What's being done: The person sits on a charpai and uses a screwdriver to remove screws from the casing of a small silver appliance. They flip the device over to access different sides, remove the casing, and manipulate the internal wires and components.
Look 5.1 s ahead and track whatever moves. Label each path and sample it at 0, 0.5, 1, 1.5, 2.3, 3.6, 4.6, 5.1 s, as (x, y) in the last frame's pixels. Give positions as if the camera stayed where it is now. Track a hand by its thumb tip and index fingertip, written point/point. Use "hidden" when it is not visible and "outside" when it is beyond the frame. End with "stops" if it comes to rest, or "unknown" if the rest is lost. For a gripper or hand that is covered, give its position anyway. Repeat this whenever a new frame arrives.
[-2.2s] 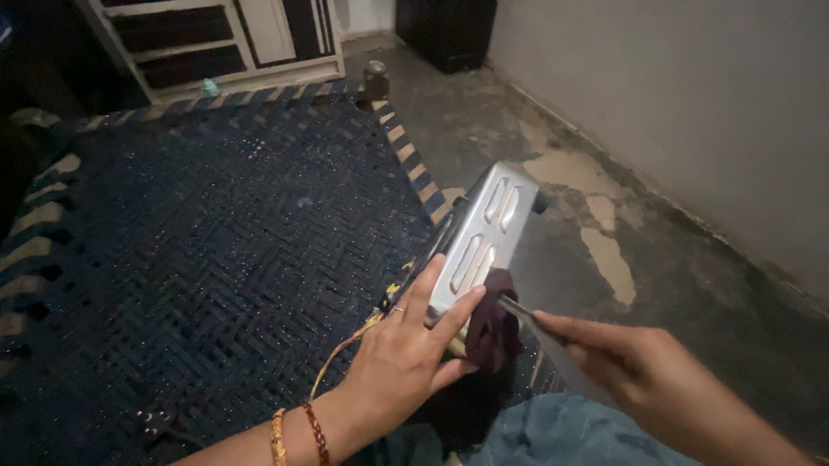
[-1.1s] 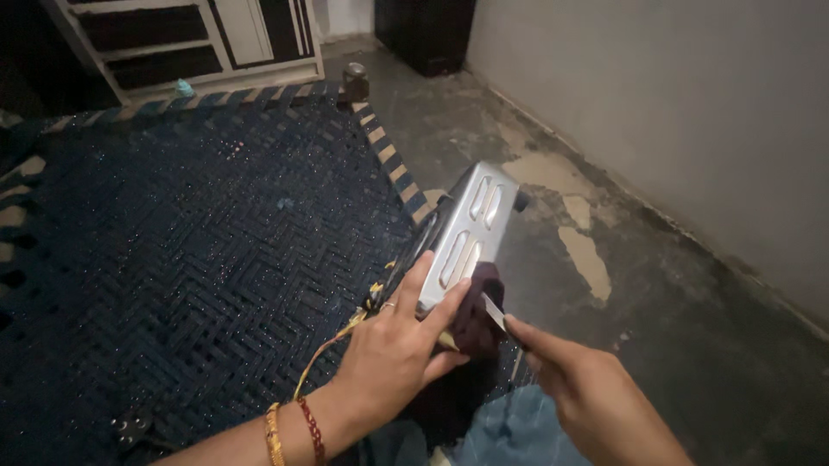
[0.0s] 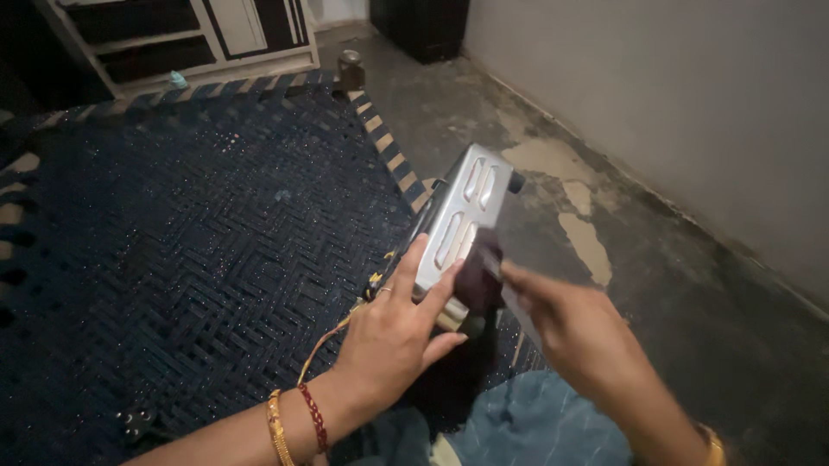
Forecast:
blue-handled knife-like tool: (510, 287) (500, 278) (497, 275) (492, 273) (488, 276) (534, 265) (552, 296) (532, 322)
maroon cloth: (479, 276) (478, 273) (477, 272) (472, 270) (470, 271) (485, 289) (530, 352) (491, 342)
left hand: (459, 341)/(457, 264) (458, 342)/(456, 265) (457, 343)/(459, 264) (453, 342)/(453, 263) (449, 339)/(452, 260) (455, 372)/(468, 284) (447, 369)/(454, 282) (444, 368)/(447, 277)
right hand: (523, 296)/(502, 257) (514, 299)/(502, 261) (510, 293)/(500, 264) (503, 291)/(495, 261) (503, 297)/(492, 263) (502, 311)/(514, 284) (557, 329)/(526, 318) (511, 336)/(506, 334)

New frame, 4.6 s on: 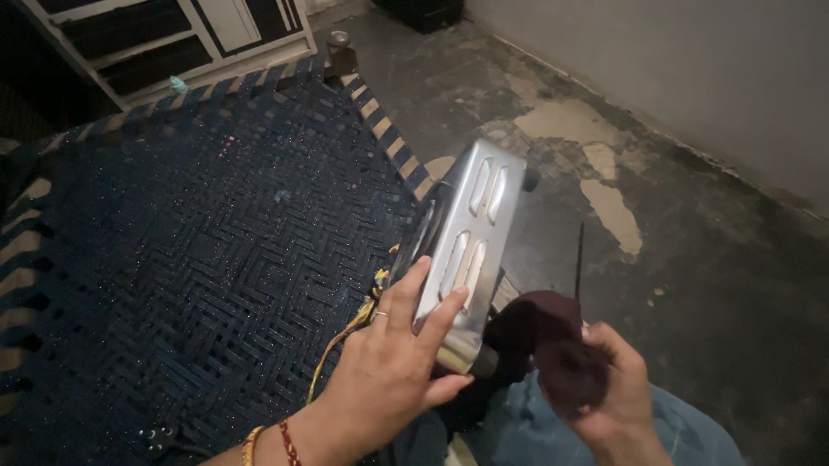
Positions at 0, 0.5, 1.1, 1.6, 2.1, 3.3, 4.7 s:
silver electric hot plate: (465, 249) (465, 245) (442, 234) (408, 230) (360, 231) (330, 285) (361, 293)
blue-handled knife-like tool: (579, 291) (558, 319) (501, 312) (481, 303) (468, 306) (443, 253) (534, 300)
maroon cloth: (557, 347) (516, 339) (477, 351) (448, 365) stops
left hand: (464, 384)/(464, 290) (460, 382)/(455, 284) (430, 340)/(421, 246) (385, 324)/(381, 228) (304, 270)/(275, 202) (251, 363)/(259, 358) (292, 373)/(285, 363)
right hand: (586, 328)/(550, 316) (535, 335)/(530, 332) (492, 347)/(485, 332) (495, 328)/(493, 300) (474, 328)/(477, 294) (419, 256)/(439, 268) (525, 310)/(529, 300)

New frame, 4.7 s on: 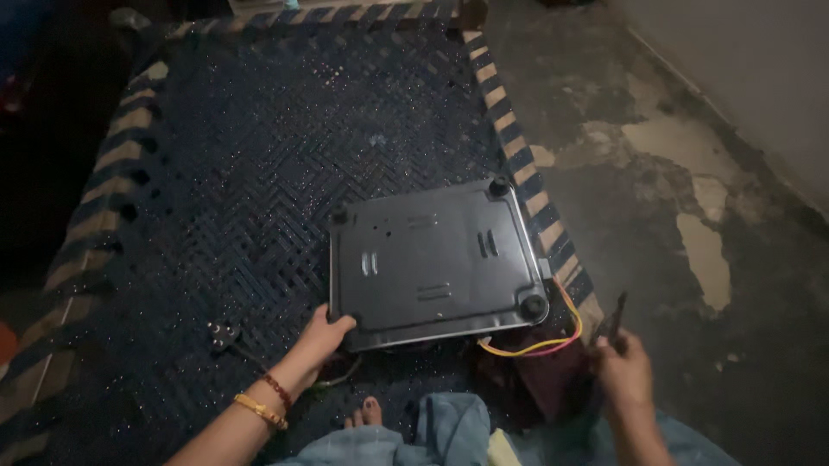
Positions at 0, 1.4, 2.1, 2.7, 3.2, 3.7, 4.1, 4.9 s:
blue-handled knife-like tool: (613, 330) (440, 346) (445, 344) (451, 338) (434, 319) (375, 272) (388, 280) (416, 285)
left hand: (349, 321)/(341, 308) (395, 374)/(404, 333) (395, 374)/(406, 333) (392, 370)/(404, 332) (421, 328)/(429, 323) (370, 294)/(371, 275) (368, 317)/(374, 277) (395, 325)/(402, 285)
right hand: (600, 338)/(606, 328) (448, 377)/(444, 347) (452, 377)/(450, 345) (460, 369)/(456, 340) (442, 332)/(440, 318) (514, 353)/(518, 323) (510, 360)/(512, 320) (522, 362)/(501, 323)

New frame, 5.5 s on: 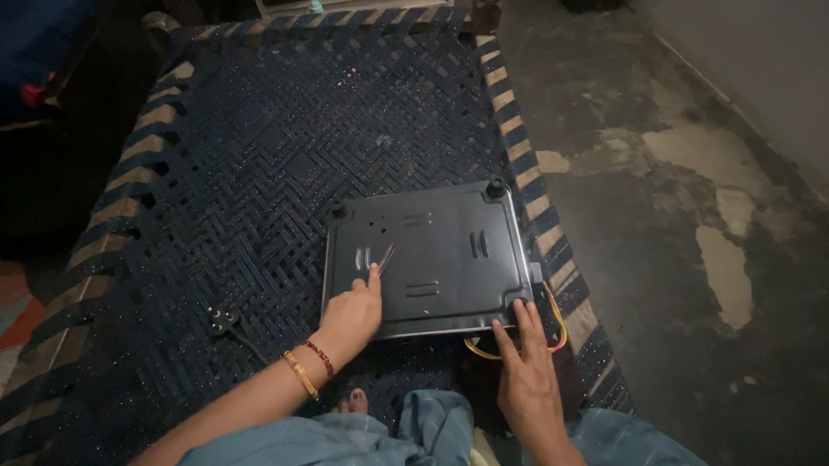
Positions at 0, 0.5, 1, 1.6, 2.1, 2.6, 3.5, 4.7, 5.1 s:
blue-handled knife-like tool: (382, 264) (389, 261) (452, 265) (575, 280) (577, 301) (550, 311) (538, 303) (525, 293) hidden
left hand: (365, 303)/(370, 264) (377, 300)/(378, 261) (457, 266)/(466, 273) (424, 117)/(423, 115) (420, 327)/(429, 316) (514, 292)/(523, 282) (557, 298)/(550, 282) (540, 273)/(573, 264) (557, 331)/(609, 306)
right hand: (515, 360)/(497, 321) (508, 358)/(492, 324) (433, 301)/(453, 266) (579, 292)/(588, 277) (590, 308)/(597, 290) (543, 318)/(558, 307) (542, 316)/(549, 286) (549, 325)/(547, 287) (543, 320)/(551, 296)

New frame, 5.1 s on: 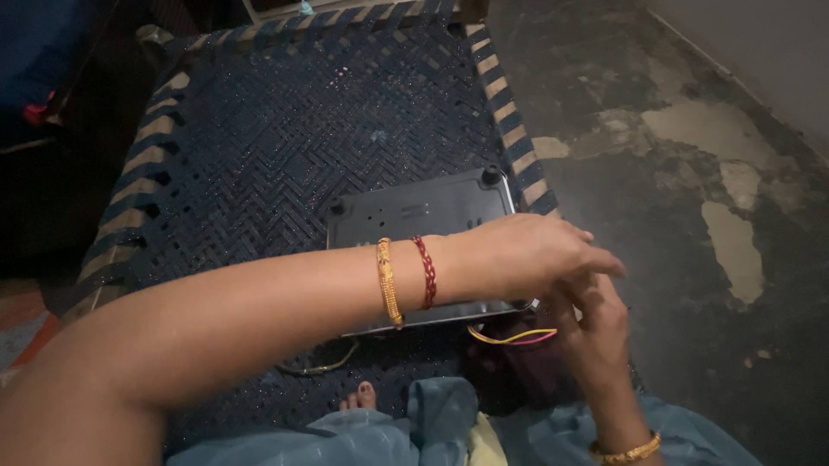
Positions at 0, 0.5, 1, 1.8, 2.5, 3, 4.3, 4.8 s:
left hand: (566, 294)/(617, 266) (568, 306)/(579, 281) (586, 287)/(580, 272) (585, 290)/(582, 276) (580, 302)/(586, 299) (554, 287)/(595, 287) (570, 282)/(586, 273) (572, 302)/(581, 294)
right hand: (551, 287)/(558, 263) (552, 293)/(568, 277) (556, 291)/(562, 273) (548, 290)/(563, 271) (548, 293)/(570, 264) (560, 289)/(564, 270) (550, 292)/(556, 273) (542, 290)/(560, 261)

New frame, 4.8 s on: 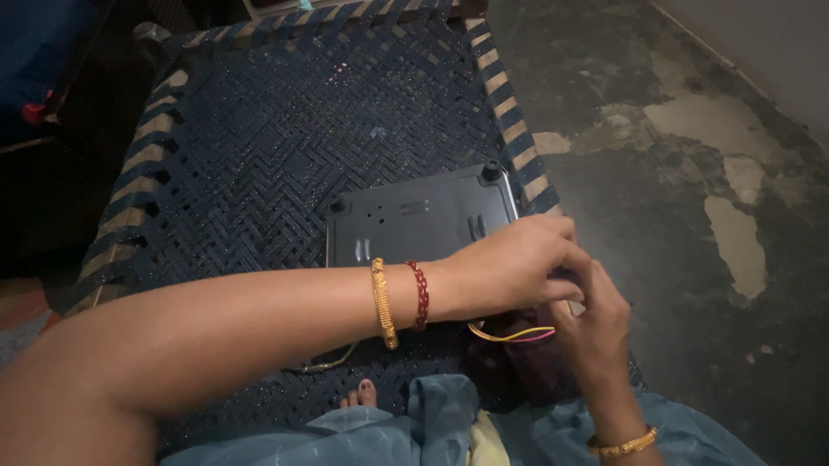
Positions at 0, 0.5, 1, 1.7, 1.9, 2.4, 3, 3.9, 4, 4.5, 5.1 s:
silver electric hot plate: (426, 241) (426, 241) (424, 244) (430, 239) (433, 240) (428, 251) (433, 249) (423, 224) stops
blue-handled knife-like tool: hidden (574, 273) (588, 305) (546, 302) (559, 276) (589, 125) (558, 118) (637, 230) (627, 232) (698, 174) (512, 283)
left hand: (573, 299)/(583, 290) (540, 271)/(567, 244) (370, 315)/(368, 279) (345, 315)/(356, 291) (344, 297)/(351, 279) (323, 239)/(316, 252) (450, 312)/(454, 221) (433, 267)/(452, 186) (432, 269)/(453, 187) (433, 273)/(453, 190) (431, 277)/(469, 207)
right hand: (543, 286)/(561, 256) (557, 279)/(572, 271) (604, 296)/(592, 294) (533, 313)/(542, 316) (541, 280)/(552, 286) (562, 144)/(576, 149) (535, 122)/(545, 126) (626, 235)/(631, 225) (631, 234)/(631, 220) (697, 149)/(682, 155) (516, 289)/(518, 269)

